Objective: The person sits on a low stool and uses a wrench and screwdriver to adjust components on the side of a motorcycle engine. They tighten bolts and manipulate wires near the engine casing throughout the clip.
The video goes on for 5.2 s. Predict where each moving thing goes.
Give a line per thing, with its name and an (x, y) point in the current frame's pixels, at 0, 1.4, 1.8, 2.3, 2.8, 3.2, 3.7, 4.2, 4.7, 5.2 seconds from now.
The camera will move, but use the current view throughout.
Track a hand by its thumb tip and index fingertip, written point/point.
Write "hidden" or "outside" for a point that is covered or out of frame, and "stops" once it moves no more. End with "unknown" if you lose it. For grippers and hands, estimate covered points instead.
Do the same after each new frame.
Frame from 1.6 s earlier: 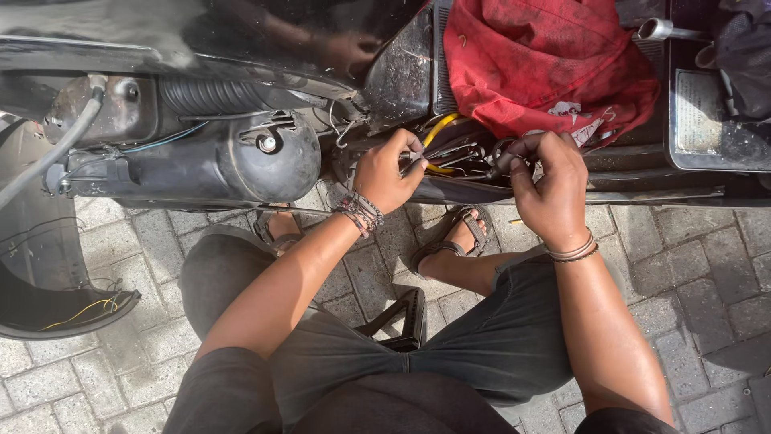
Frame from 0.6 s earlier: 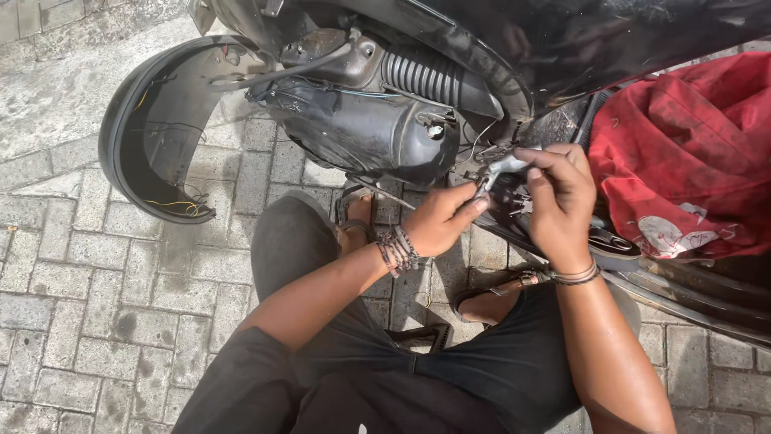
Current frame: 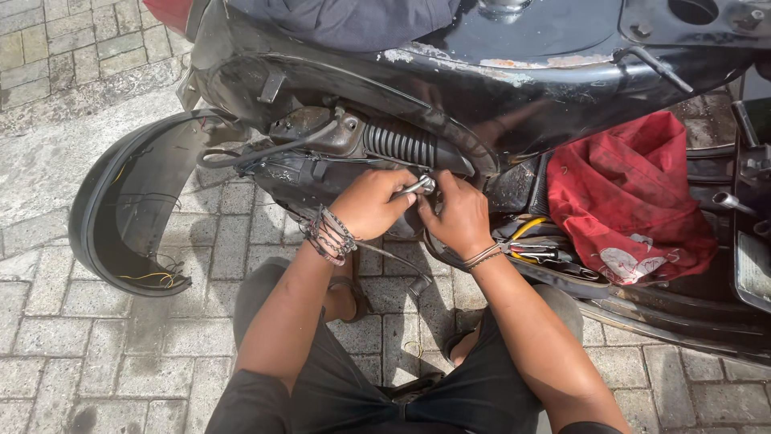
spark plug socket wrench with swivel handle: (419, 186) (412, 187) (431, 186) (427, 201) (436, 210) (410, 205) (420, 214) (423, 220) (440, 207) (429, 193)
left hand: (413, 196)/(417, 189) (400, 194)/(416, 200) (438, 222)/(440, 218) (436, 233)/(438, 214) (423, 256)/(433, 241) (424, 188)/(436, 177) (435, 174)/(434, 176) (443, 187)/(442, 186) (444, 185)/(439, 188) (436, 172)/(444, 176)
right hand: (424, 203)/(434, 182) (419, 190)/(424, 174) (427, 190)/(425, 175) (436, 191)/(431, 182) (422, 212)/(435, 175) (407, 225)/(426, 188) (425, 204)/(412, 203) (431, 211)/(414, 212) (443, 212)/(426, 212) (425, 206)/(412, 197)

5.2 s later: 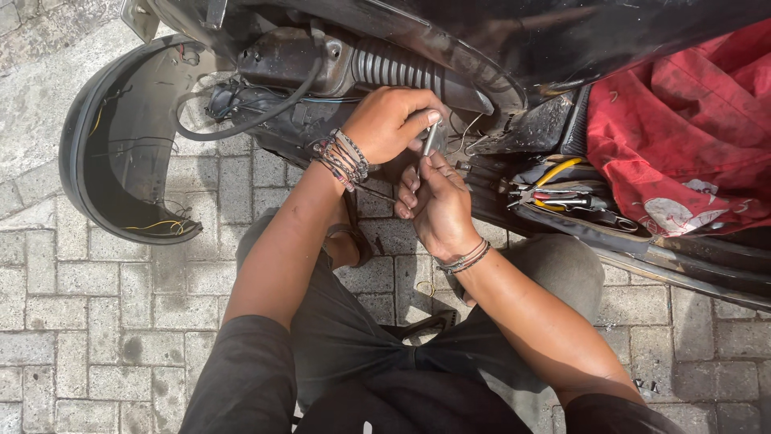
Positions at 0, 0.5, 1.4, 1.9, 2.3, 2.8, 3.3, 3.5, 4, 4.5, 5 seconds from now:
spark plug socket wrench with swivel handle: (429, 142) (434, 150) (423, 175) (428, 178) (431, 187) (428, 182) (440, 185) (438, 191) (417, 177) hidden hidden
left hand: (436, 115)/(447, 119) (445, 121)/(446, 123) (467, 114)/(438, 139) (474, 126)/(439, 149) (471, 119)/(440, 148) (469, 124)/(435, 147) (473, 127)/(443, 147) (470, 139)/(441, 152) (472, 109)/(443, 142) (485, 122)/(446, 142) (475, 117)/(440, 135)
right hand: (424, 159)/(408, 147) (432, 156)/(418, 158) (442, 150)/(423, 172) (437, 157)/(435, 186) (443, 159)/(440, 188) (439, 157)/(434, 188) (442, 166)/(443, 196) (437, 173)/(440, 200) (429, 158)/(417, 183) (431, 162)/(425, 193) (429, 170)/(428, 204)

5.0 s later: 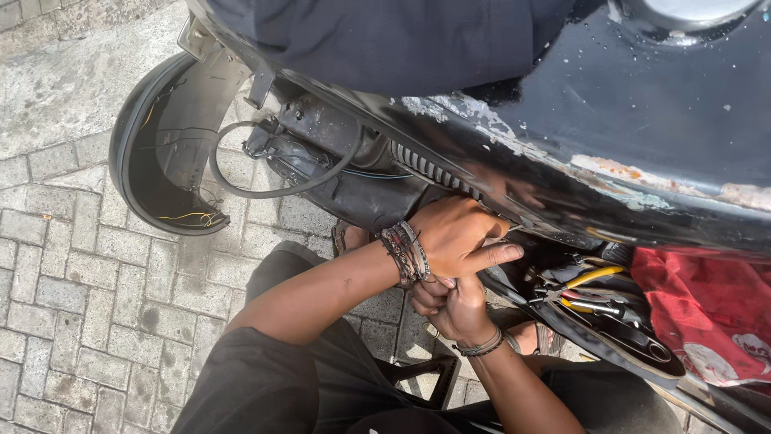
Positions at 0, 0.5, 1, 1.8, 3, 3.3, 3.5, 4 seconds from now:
spark plug socket wrench with swivel handle: hidden hidden (479, 247) (487, 250) (507, 240) (511, 251) (512, 248) (506, 242)
left hand: (514, 254)/(475, 248) (513, 269)/(496, 244) (450, 238)/(456, 229) (450, 236)/(453, 221) (467, 234)/(459, 216) (458, 238)/(461, 229) (473, 240)/(460, 220) (467, 239)/(461, 221)
right hand: (459, 252)/(450, 286) (480, 253)/(486, 288) (507, 275)/(498, 266) (507, 282)/(508, 274) (542, 248)/(558, 241) (539, 255)/(559, 252) (550, 253)/(562, 252) (540, 258)/(546, 253)

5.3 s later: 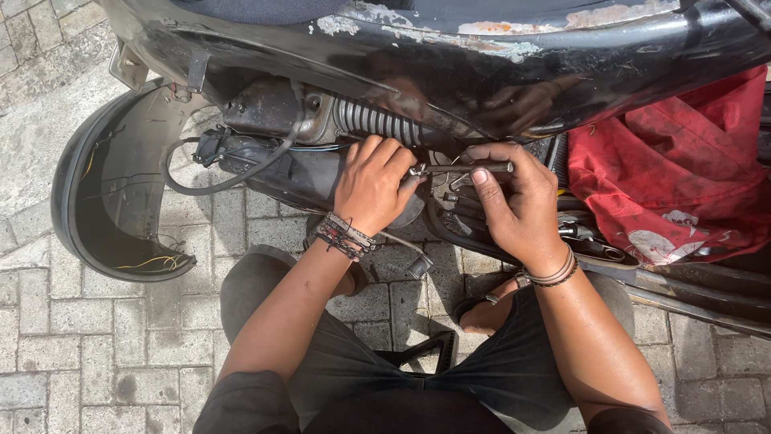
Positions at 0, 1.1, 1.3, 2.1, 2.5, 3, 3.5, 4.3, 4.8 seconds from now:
right hand: (481, 166)/(474, 154) (485, 160)/(475, 159) (482, 166)/(473, 159) (473, 175)/(468, 174) (476, 169)/(474, 163) (484, 168)/(475, 163) (475, 175)/(473, 174) (478, 173)/(484, 171) (485, 168)/(474, 160)

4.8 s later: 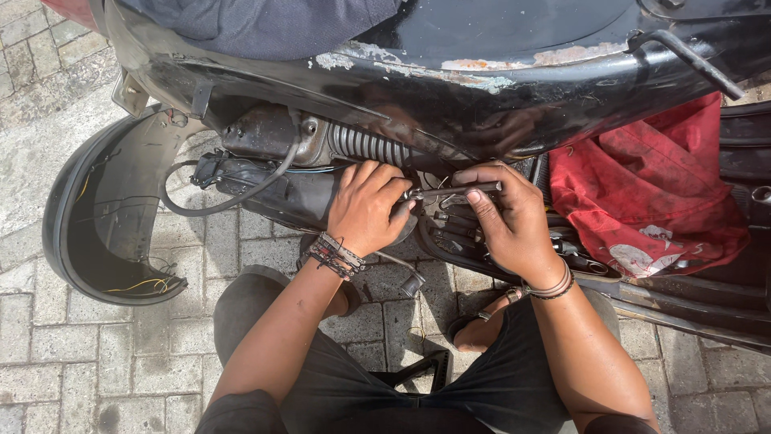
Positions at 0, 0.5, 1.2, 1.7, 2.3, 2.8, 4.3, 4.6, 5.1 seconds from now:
right hand: (473, 187)/(463, 181) (460, 202)/(462, 200) (461, 196)/(462, 184) (462, 191)/(464, 187) (466, 197)/(467, 191) (464, 197)/(470, 183) (468, 205)/(473, 198) (471, 200)/(478, 190) (466, 198)/(478, 180)

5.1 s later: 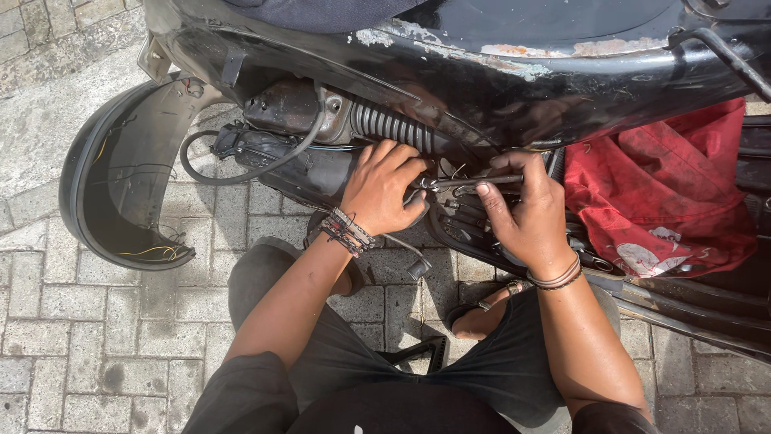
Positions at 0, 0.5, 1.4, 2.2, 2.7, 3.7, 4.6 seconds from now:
spark plug socket wrench with swivel handle: (465, 182) (462, 185) (466, 188) (560, 188) (551, 211) (594, 230) (594, 230)
white ceramic spark plug: hidden hidden hidden (452, 181) (528, 196) hidden (325, 220)
left hand: (423, 196)/(422, 173) (419, 188)/(415, 175) (425, 197)/(420, 174) (451, 183)/(450, 174) (517, 198)/(519, 191) (421, 240)/(422, 231) (343, 213)/(314, 199)
right hand: (484, 182)/(498, 165) (482, 188)/(495, 178) (489, 187)/(495, 186) (591, 184)/(592, 173) (528, 223)/(540, 189) (497, 228)/(507, 198) (403, 218)/(412, 197)

